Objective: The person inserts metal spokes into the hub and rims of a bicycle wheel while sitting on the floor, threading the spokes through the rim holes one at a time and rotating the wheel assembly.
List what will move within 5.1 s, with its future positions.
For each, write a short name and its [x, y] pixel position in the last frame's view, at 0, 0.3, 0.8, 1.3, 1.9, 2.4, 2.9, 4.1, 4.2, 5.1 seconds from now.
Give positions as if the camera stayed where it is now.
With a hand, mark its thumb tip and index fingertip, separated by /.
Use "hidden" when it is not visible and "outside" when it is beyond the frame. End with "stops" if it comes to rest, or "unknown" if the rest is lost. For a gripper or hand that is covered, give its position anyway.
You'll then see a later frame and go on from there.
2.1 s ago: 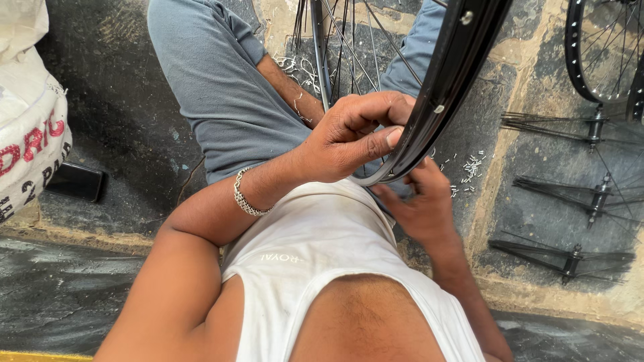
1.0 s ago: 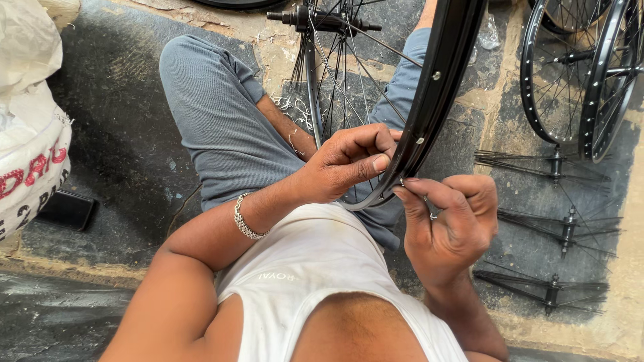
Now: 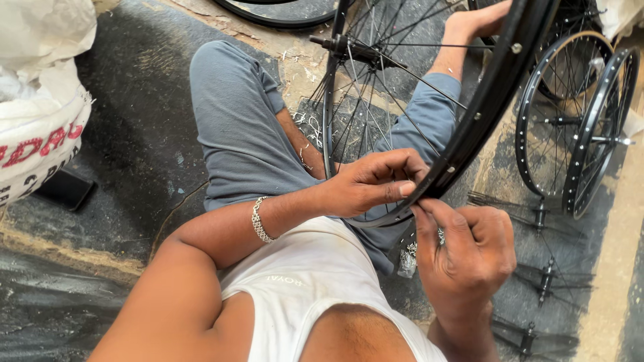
black spoked bicycle wheel: [418, 96] [419, 94] [419, 89] [422, 91] [417, 97] [418, 99] [417, 90] [443, 126] [446, 128] [443, 134]
left hand: [410, 188]/[419, 186] [417, 192]/[428, 192] [419, 186]/[430, 189] [420, 183]/[424, 193] [414, 189]/[420, 193] [406, 189]/[414, 194] [438, 98]/[446, 135] [412, 185]/[434, 181] [412, 187]/[432, 183] [409, 187]/[425, 182]
right hand: [414, 207]/[429, 202] [422, 206]/[434, 204] [420, 211]/[435, 205] [421, 210]/[432, 208] [421, 217]/[438, 215] [393, 249]/[382, 242] [407, 203]/[400, 193] [415, 215]/[415, 203] [417, 215]/[418, 201] [407, 215]/[403, 206]

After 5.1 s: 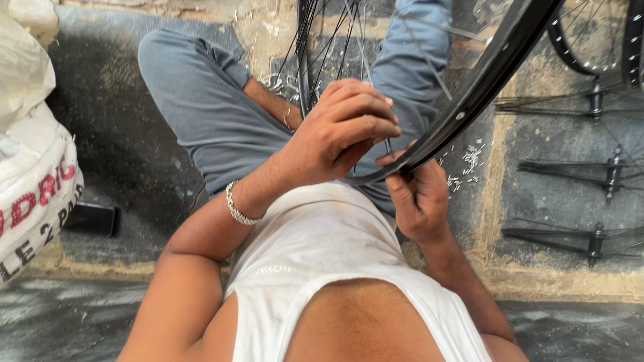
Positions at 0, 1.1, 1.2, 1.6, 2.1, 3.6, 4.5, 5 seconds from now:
black spoked bicycle wheel: [413, 60] [415, 68] [409, 68] [390, 73] [384, 75] [378, 35] [337, 25] [340, 30]
left hand: [381, 141]/[396, 133] [366, 105]/[390, 111] [366, 102]/[391, 108] [362, 116]/[390, 113] [356, 118]/[394, 116] [373, 157]/[373, 144] [373, 99]/[395, 97] [365, 87]/[390, 81]
right hand: [390, 173]/[385, 161] [358, 169]/[363, 155] [358, 167]/[362, 154] [355, 176]/[364, 153] [346, 181]/[347, 160] [365, 188]/[363, 175] [382, 189]/[373, 180] [403, 166]/[395, 156]

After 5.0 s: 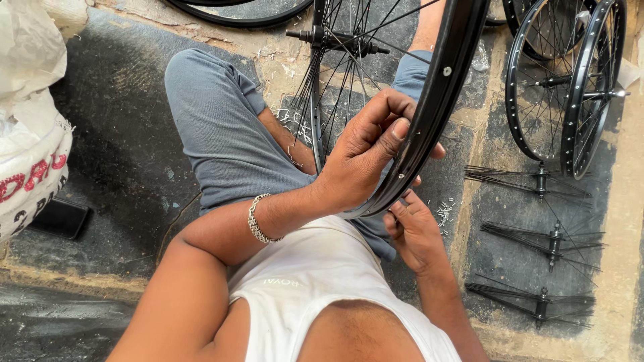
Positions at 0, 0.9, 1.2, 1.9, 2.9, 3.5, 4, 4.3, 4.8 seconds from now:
black spoked bicycle wheel: [387, 80] [387, 80] [390, 80] [388, 80] [392, 77] [390, 71] [425, 54] [437, 65] [413, 73]
small silver spoke nipple: hidden [446, 180] [455, 176] [423, 147] hidden hidden hidden hidden hidden
left hand: [401, 124]/[417, 123] [402, 128]/[418, 126] [404, 128]/[420, 124] [406, 129]/[420, 128] [425, 136]/[444, 131] [410, 124]/[428, 114] [382, 117]/[400, 114] [386, 126]/[405, 112] [396, 125]/[412, 115]
right hand: [394, 202]/[388, 193] [449, 187]/[450, 174] [478, 178]/[457, 181] [423, 154]/[443, 144] [438, 158]/[453, 145] [425, 158]/[436, 140] [455, 158]/[468, 129] [458, 155]/[474, 133] [435, 150]/[459, 136]

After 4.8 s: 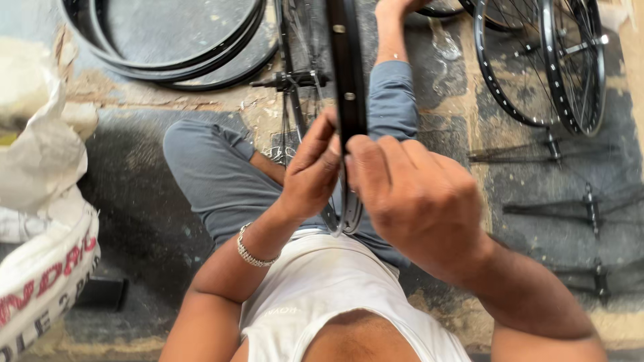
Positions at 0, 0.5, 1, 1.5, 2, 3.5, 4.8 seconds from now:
black spoked bicycle wheel: [322, 96] [324, 96] [338, 91] [357, 92] [355, 92] [332, 97] [316, 102]
left hand: [333, 140]/[346, 128] [354, 124]/[376, 126] [372, 111]/[392, 112] [292, 124]/[274, 109] [319, 145]/[324, 158] [334, 162]/[349, 162] [333, 166]/[348, 168]
right hand: [348, 158]/[363, 142] [360, 183]/[385, 144] [331, 222]/[342, 215] [343, 212]/[346, 195] [329, 216]/[316, 214] [324, 215]/[321, 207] [367, 254]/[362, 250]

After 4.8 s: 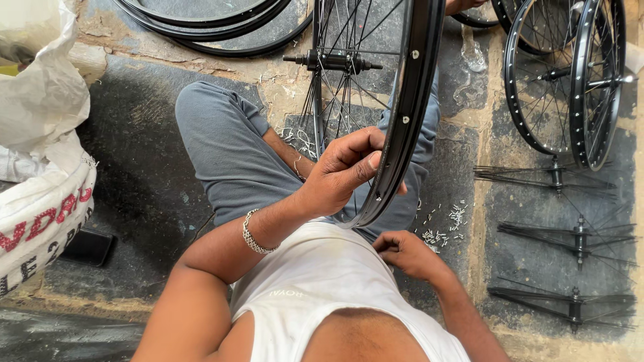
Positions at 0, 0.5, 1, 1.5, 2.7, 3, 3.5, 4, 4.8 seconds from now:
left hand: [377, 160]/[389, 164] [380, 163]/[388, 165] [380, 167]/[391, 166] [380, 166]/[397, 161] [382, 162]/[400, 163] [389, 147]/[412, 152] [384, 164]/[400, 162] stops
right hand: [377, 254]/[371, 249] [398, 189]/[432, 195] [391, 184]/[435, 187] [383, 178]/[412, 173] [387, 181]/[403, 176] [391, 173]/[400, 173] [390, 174]/[406, 174] [395, 174]/[407, 176] [383, 177]/[407, 180]

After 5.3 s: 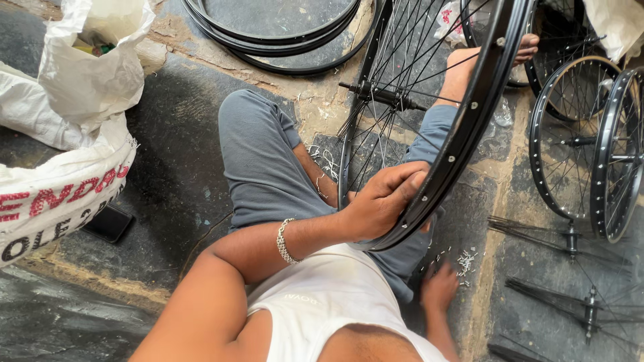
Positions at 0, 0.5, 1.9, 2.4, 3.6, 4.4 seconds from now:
black spoked bicycle wheel: [423, 111] [413, 112] [414, 132] [412, 125] [413, 122] [413, 117]
small silver spoke nipple: hidden hidden [445, 221] [421, 213] hidden hidden
left hand: [420, 179]/[431, 197] [393, 200]/[399, 182] [407, 188]/[416, 202] [414, 191]/[414, 202] [416, 203]/[428, 204] [426, 190]/[439, 193]
right hand: [432, 258]/[448, 250] [429, 271]/[432, 268] [447, 228]/[455, 221] [419, 220]/[434, 215] [428, 215]/[432, 213] [424, 212]/[432, 213]

